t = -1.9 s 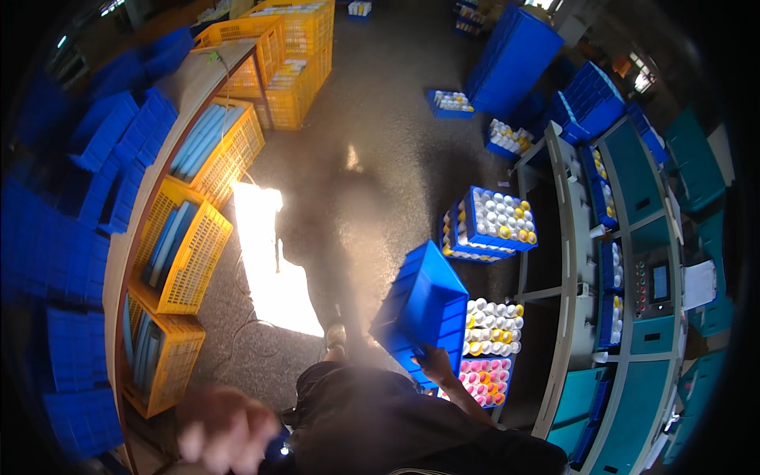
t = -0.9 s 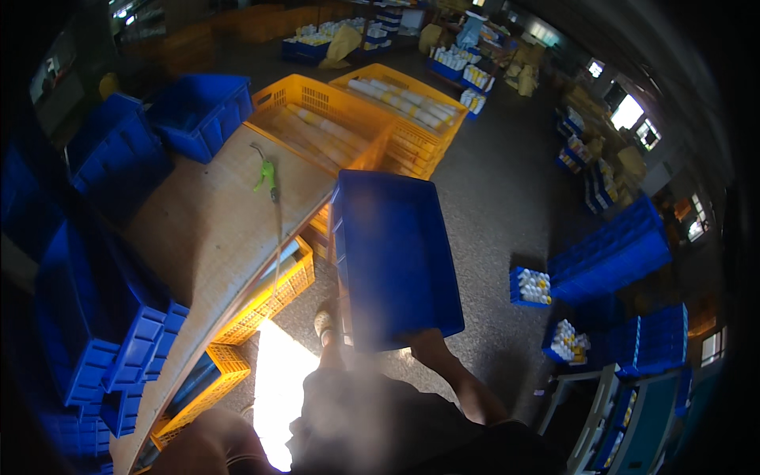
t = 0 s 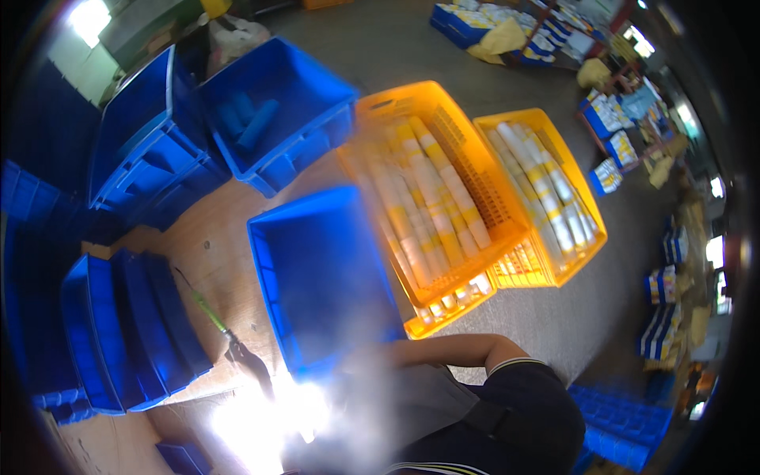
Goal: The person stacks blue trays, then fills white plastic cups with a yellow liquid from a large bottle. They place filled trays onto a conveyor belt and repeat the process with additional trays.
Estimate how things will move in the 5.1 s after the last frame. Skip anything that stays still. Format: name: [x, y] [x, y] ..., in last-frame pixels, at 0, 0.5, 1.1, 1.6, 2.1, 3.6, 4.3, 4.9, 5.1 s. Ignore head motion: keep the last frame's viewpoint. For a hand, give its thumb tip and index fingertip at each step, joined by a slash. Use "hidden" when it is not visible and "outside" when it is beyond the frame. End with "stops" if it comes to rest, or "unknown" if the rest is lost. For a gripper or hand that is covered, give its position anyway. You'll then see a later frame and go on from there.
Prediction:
shallow blue plastic tray: [323, 279] [245, 315] stops
deep blue plastic bin: [275, 113] [279, 110] [347, 228] [348, 239] [339, 230] stops
stack of blue cups: [252, 122] [252, 122] [252, 122] [379, 302] [336, 251] [180, 350] [198, 330] [184, 305] [189, 374]
left hand: [239, 344]/[230, 340] [257, 341]/[239, 329] [245, 277]/[231, 263] [357, 239]/[315, 225] [361, 315]/[309, 277] [232, 398]/[223, 382] [234, 388]/[228, 372] [258, 452]/[227, 427] outside/[247, 468]
right hand: [344, 377]/[341, 369] [302, 151]/[296, 137] [422, 329]/[403, 308] [410, 312]/[373, 282] [348, 233]/[322, 226] [144, 170]/[159, 160] [159, 187]/[169, 161] [58, 345]/[67, 325] [132, 428]/[104, 405]

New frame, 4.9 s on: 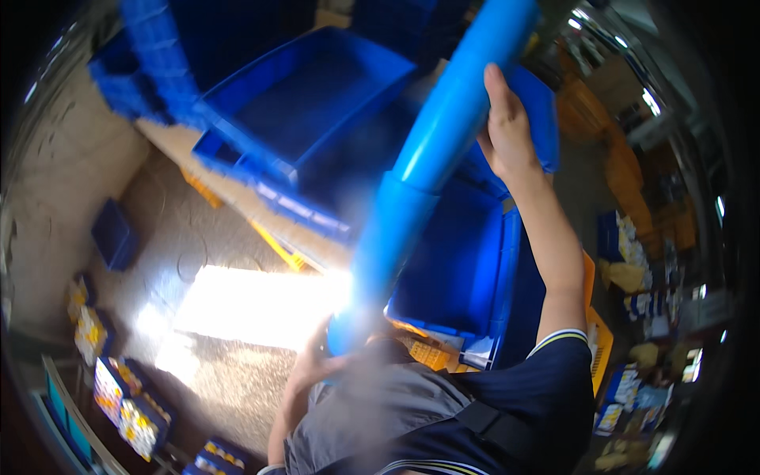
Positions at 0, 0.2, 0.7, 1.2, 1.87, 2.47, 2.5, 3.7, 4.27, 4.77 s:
stack of blue cups: [410, 196] [332, 246] [227, 380] [271, 234] hidden hidden hidden hidden hidden hidden
stack of blue cups: hidden hidden hidden hidden hidden [465, 117] [466, 104] [451, 105] [439, 170] [379, 184]
left hand: [357, 361]/[330, 308] [292, 401]/[272, 354] [183, 394]/[162, 366] [282, 418]/[279, 413] [266, 300]/[265, 294] [437, 195]/[436, 189] [440, 190]/[438, 184] [466, 153]/[449, 141] [440, 218]/[412, 205] [301, 311]/[299, 274]
right hand: [484, 79]/[457, 80] [376, 209]/[390, 148] [354, 360]/[337, 335] [298, 292]/[311, 280] [386, 256]/[372, 240] [467, 128]/[469, 123] [473, 124]/[477, 117] [495, 79]/[479, 81] [513, 60]/[515, 58] [441, 149]/[455, 102]

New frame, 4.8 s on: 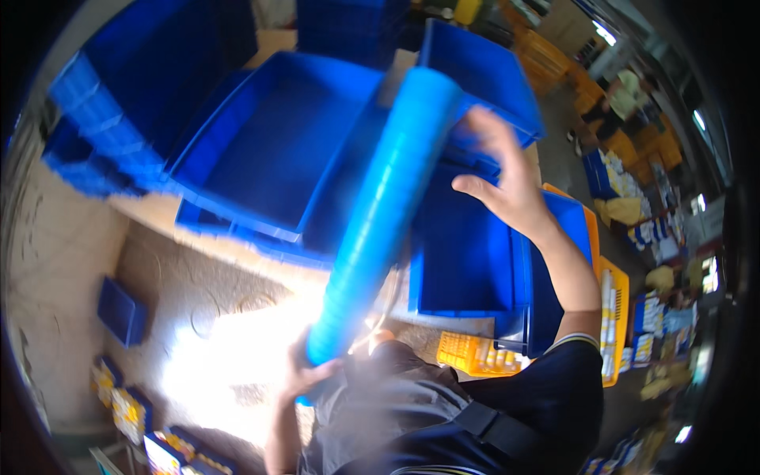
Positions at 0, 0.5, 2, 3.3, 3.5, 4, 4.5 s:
deep blue plastic bin: [484, 81] [484, 81] [513, 79] outside outside outside hidden
deep blue plastic bin: [483, 125] [483, 125] [483, 125] [657, 171] [674, 179] [655, 359] [590, 448]
stack of blue cups: [382, 214] [260, 387] hidden hidden hidden hidden hidden
left hand: [344, 363]/[328, 324] [241, 402]/[217, 371] [414, 268]/[410, 278] [567, 214]/[562, 186] [615, 290]/[611, 260] [665, 366]/[657, 351] [615, 421]/[606, 423]
right hand: [449, 180]/[450, 122] [359, 387]/[346, 361] [542, 56]/[551, 69] outside outside outside unknown

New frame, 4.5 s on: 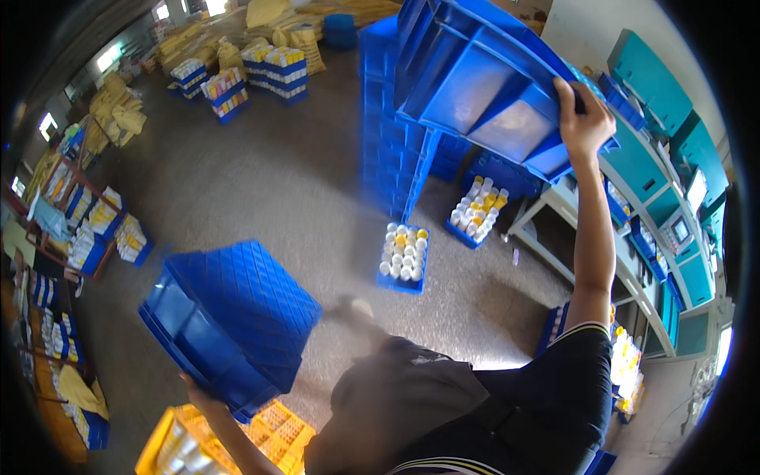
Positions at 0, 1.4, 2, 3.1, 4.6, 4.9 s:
deep blue plastic bin: [499, 85] [401, 5] stops
deep blue plastic bin: [232, 327] [268, 4] outside hidden hidden hidden
left hand: [179, 374]/[193, 360] [207, 34]/[213, 40] outside [394, 90]/[398, 84] [384, 448]/[390, 438] [380, 473]/[396, 464]
right hand: [555, 80]/[565, 89] [315, 6]/outside [453, 8]/[476, 7] [386, 216]/[394, 220] outside unknown

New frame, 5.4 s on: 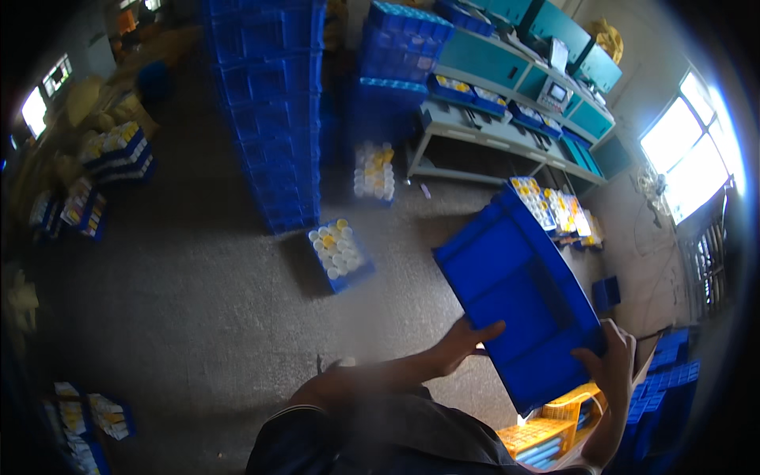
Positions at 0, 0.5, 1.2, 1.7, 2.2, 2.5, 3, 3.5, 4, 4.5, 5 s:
shallow blue plastic tray: [596, 460] [596, 460] [596, 460] [596, 460] [596, 460] [596, 460] [596, 460] [596, 460] [582, 473] outside outside
deep blue plastic bin: [522, 297] outside outside outside hidden hidden hidden hidden hidden hidden hidden
left hand: [503, 321]/[496, 308] outside outside outside [332, 229]/[348, 220] [439, 287]/[457, 285] [512, 334]/[518, 333] [584, 425]/[593, 432] [575, 457]/[572, 464] outside outside
right hand: [575, 350]/[597, 334] outside outside outside [382, 300]/[386, 303] [544, 336]/[555, 343] [646, 419]/[652, 422] outside [486, 474]/[480, 474] outside outside

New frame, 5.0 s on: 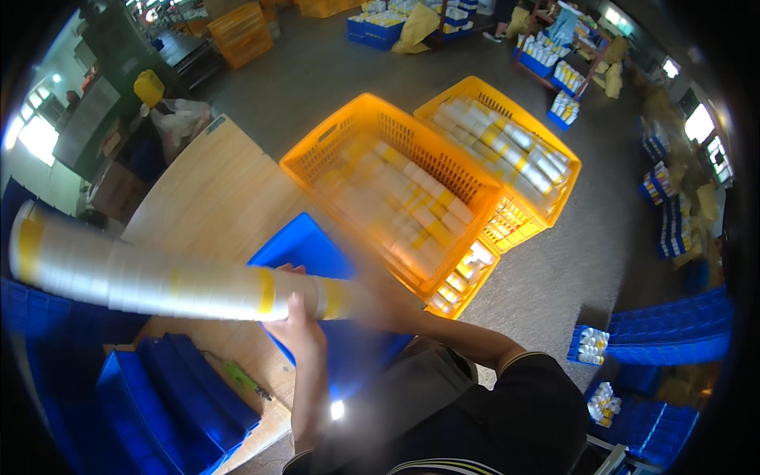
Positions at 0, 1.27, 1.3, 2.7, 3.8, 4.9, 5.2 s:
stack of white and yellow cups: [190, 283] [318, 395] [322, 395] [308, 393] [329, 396] [326, 420] [327, 424]
left hand: [289, 304]/[276, 273] [275, 301]/[301, 302] [277, 302]/[302, 305] [257, 320]/[285, 320] [282, 316]/[305, 324] [295, 343]/[322, 348] [294, 338]/[319, 346]
right hand: [360, 319]/[357, 282] [268, 290]/[272, 294] [268, 289]/[272, 294] [271, 280]/[267, 290] [288, 283]/[285, 294] [321, 294]/[315, 300] [304, 308]/[298, 313]

